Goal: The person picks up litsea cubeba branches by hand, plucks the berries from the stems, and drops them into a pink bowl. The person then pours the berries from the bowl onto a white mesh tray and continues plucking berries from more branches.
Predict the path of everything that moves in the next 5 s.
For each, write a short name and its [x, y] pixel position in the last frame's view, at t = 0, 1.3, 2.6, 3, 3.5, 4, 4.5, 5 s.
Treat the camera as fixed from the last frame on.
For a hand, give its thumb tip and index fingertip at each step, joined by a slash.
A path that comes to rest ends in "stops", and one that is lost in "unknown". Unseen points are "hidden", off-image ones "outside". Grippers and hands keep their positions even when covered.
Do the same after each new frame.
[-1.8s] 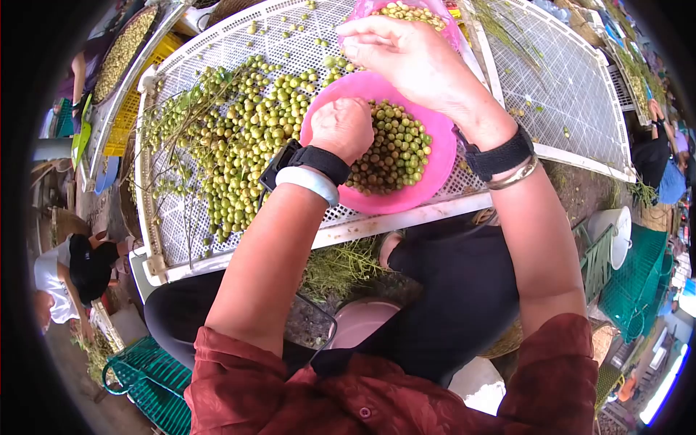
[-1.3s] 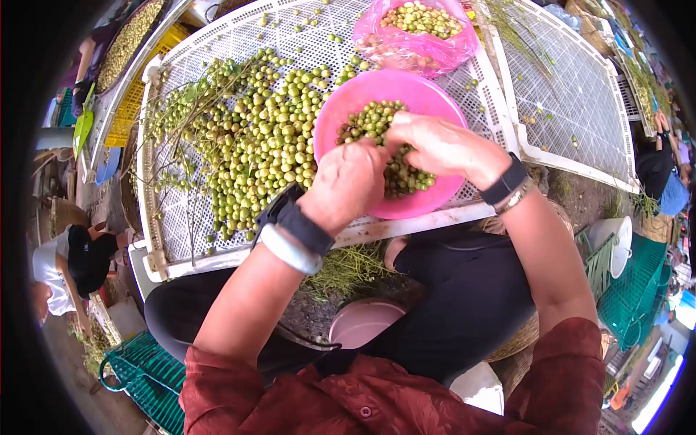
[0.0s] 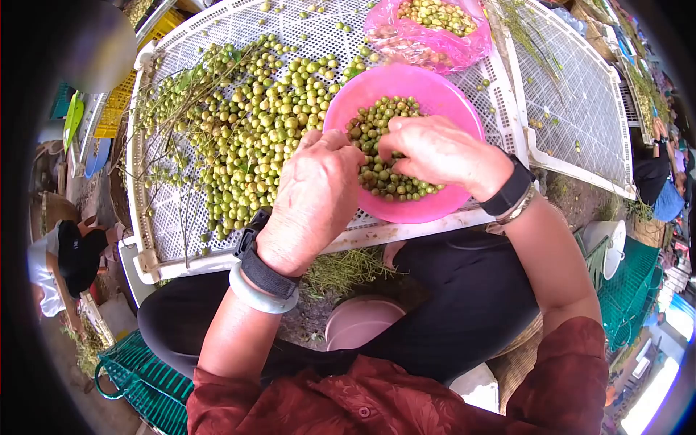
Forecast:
left hand: [351, 165]/[357, 161] [372, 128]/[387, 125] [387, 168]/[382, 165] [395, 122]/[394, 127] [365, 136]/[360, 138] [393, 210]/[394, 221] [370, 206]/[358, 228] [366, 212]/[352, 228]
right hand: [404, 162]/[391, 155] [382, 126]/[384, 136] [427, 184]/[430, 183] [426, 127]/[422, 128] [407, 274]/[432, 248] [405, 156]/[396, 153] [428, 123]/[419, 123] [391, 158]/[399, 149]

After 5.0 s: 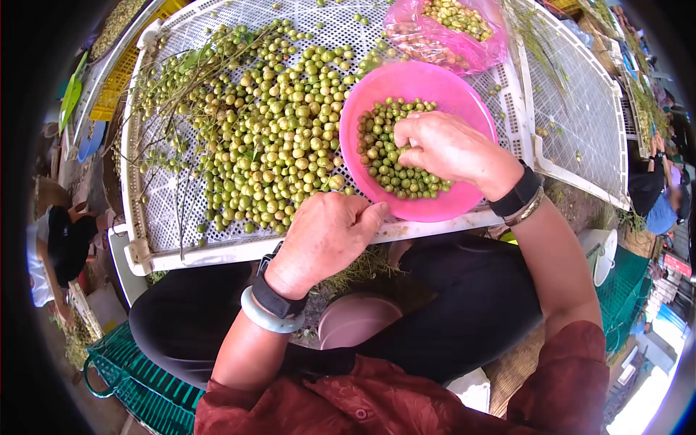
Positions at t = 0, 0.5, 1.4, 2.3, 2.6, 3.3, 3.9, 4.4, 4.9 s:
left hand: [383, 208]/[366, 224] [417, 155]/[415, 133] [366, 187]/[368, 175] [369, 133]/[377, 131] [367, 160]/[361, 154] [353, 126]/[352, 124] [304, 202]/[299, 206] [314, 206]/[306, 209] [339, 206]/[329, 210]
right hand: [407, 155]/[416, 147] [432, 131]/[428, 123] [432, 143]/[433, 143] [438, 274]/[427, 266] [433, 166]/[435, 156] [445, 142]/[450, 141] [420, 173]/[401, 163] [454, 135]/[453, 134] [482, 106]/[475, 103]

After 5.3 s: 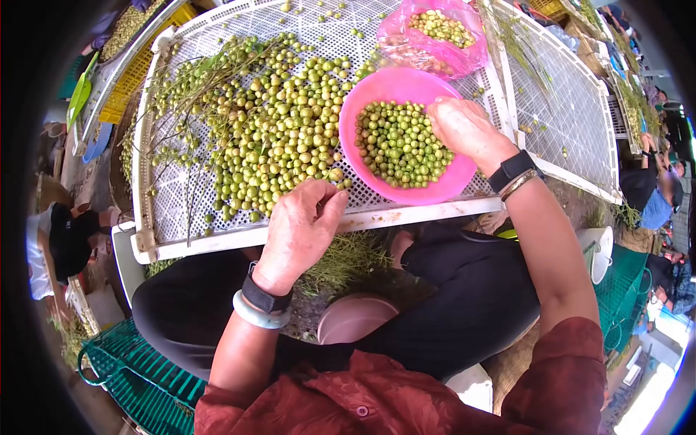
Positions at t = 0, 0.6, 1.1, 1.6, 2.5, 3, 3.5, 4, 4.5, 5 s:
small green leaf: hidden [360, 82] [360, 82] [360, 82] [360, 82] [360, 82] [360, 82] [360, 82] [360, 82] [336, 89]
left hand: [341, 197]/[333, 199] [261, 183]/[257, 178] [265, 143]/[255, 143] [239, 153]/[240, 163] [306, 283]/[312, 276] [292, 250]/[314, 247] [305, 242]/[308, 237] [297, 212]/[294, 214] [344, 263]/[340, 262] [277, 210]/[281, 204]
right hand: [440, 119]/[442, 119] [382, 273]/[347, 268] [320, 230]/[322, 226] [356, 157]/[352, 150] [329, 182]/[333, 191] [294, 251]/[296, 249] [288, 256]/[298, 239] [293, 200]/[293, 195] outside [344, 83]/[344, 84]

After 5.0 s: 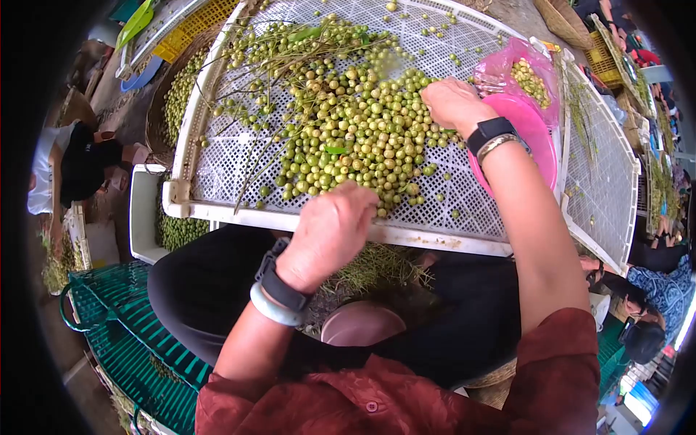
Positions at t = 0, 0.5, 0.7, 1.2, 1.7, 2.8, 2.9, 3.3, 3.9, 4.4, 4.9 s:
small green leaf: [433, 109] [472, 198] hidden hidden hidden hidden hidden hidden hidden hidden hidden
small pale green leaf: hidden hidden hidden hidden hidden hidden hidden hidden hidden [384, 213] [372, 229]
left hand: [366, 209]/[370, 204] [403, 187]/[413, 179] [403, 180]/[408, 179] [373, 266]/[359, 269] [372, 237]/[374, 224] [330, 154]/[338, 140] [330, 150]/[336, 139] [294, 173]/[294, 172] [351, 277]/[358, 267] [374, 214]/[380, 208] [363, 226]/[368, 222]
right hand: [441, 106]/[439, 106] [449, 154]/[450, 169] [429, 243]/[434, 237] [423, 187]/[430, 185] [411, 153]/[414, 153] [379, 199]/[382, 202] [364, 162]/[366, 162] [351, 162]/[351, 152] [385, 163]/[391, 160] [384, 218]/[388, 214] [380, 225]/[381, 219]

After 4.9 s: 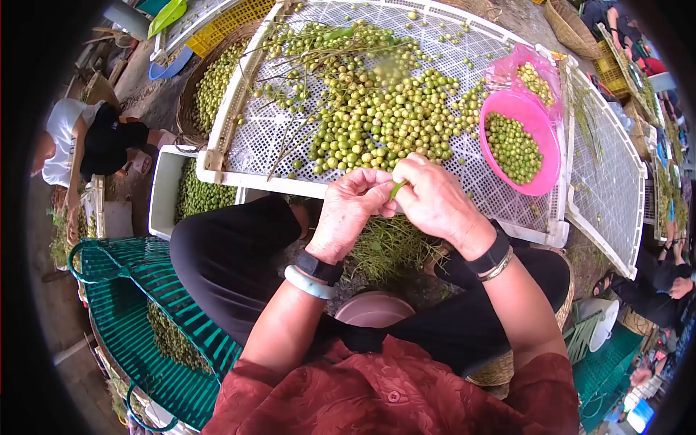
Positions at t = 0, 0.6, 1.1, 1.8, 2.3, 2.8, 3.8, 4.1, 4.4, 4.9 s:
litsea branch with yellow-green berries: hidden hidden hidden [365, 77] [403, 117] [421, 90] [434, 91] [439, 89] [451, 88] [443, 78]
small pale green leaf: [397, 189] hidden hidden hidden [463, 119] [477, 104] [488, 89] [500, 90] [509, 92] [572, 77]
left hand: [390, 185]/[393, 183] [388, 168]/[387, 163] [405, 109]/[413, 88] [348, 112]/[370, 115] [394, 133]/[411, 139] [417, 100]/[417, 119] [425, 112]/[435, 124] [427, 114]/[431, 126] [430, 110]/[431, 93] [431, 96]/[437, 95]
right hand: [404, 185]/[405, 181] [401, 252]/[400, 243] [469, 185]/[486, 161] [432, 127]/[436, 139] [434, 120]/[426, 118] [446, 105]/[440, 106] [451, 97]/[466, 96] [471, 91]/[473, 86] [481, 94]/[481, 87] [553, 61]/[548, 63]

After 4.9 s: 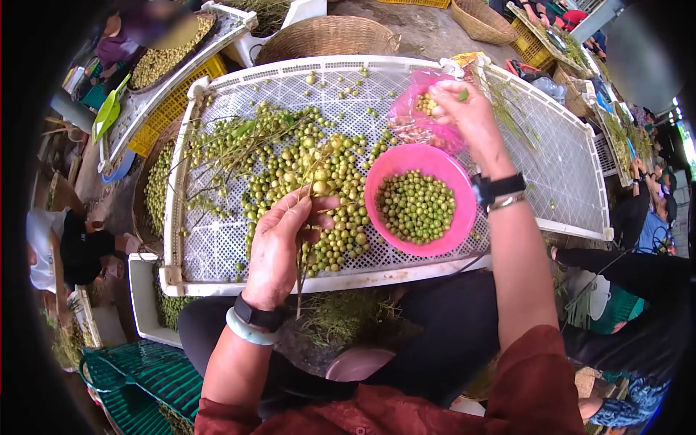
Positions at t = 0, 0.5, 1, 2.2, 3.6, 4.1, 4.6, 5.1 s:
litsea branch with yellow-green berries: [315, 174] [299, 181] [288, 181] [301, 180] [236, 175] [235, 182] [276, 174] [281, 180]
small pale green leaf: [462, 96] [356, 181] [336, 189] [355, 175] [331, 208] [326, 216] [321, 224] [344, 195]
left hand: [306, 201]/[317, 190] [298, 200]/[310, 205] [295, 198]/[297, 208] [298, 192]/[308, 201] [222, 180]/[236, 189] [233, 186]/[246, 189] [271, 183]/[288, 187] [275, 191]/[288, 198]
right hand: [436, 88]/[434, 92] [321, 200]/[323, 184] [305, 207]/[304, 192] [329, 175]/[320, 182] [300, 221]/[307, 221] [291, 256]/[298, 241] [298, 251]/[301, 242] [319, 202]/[315, 212]

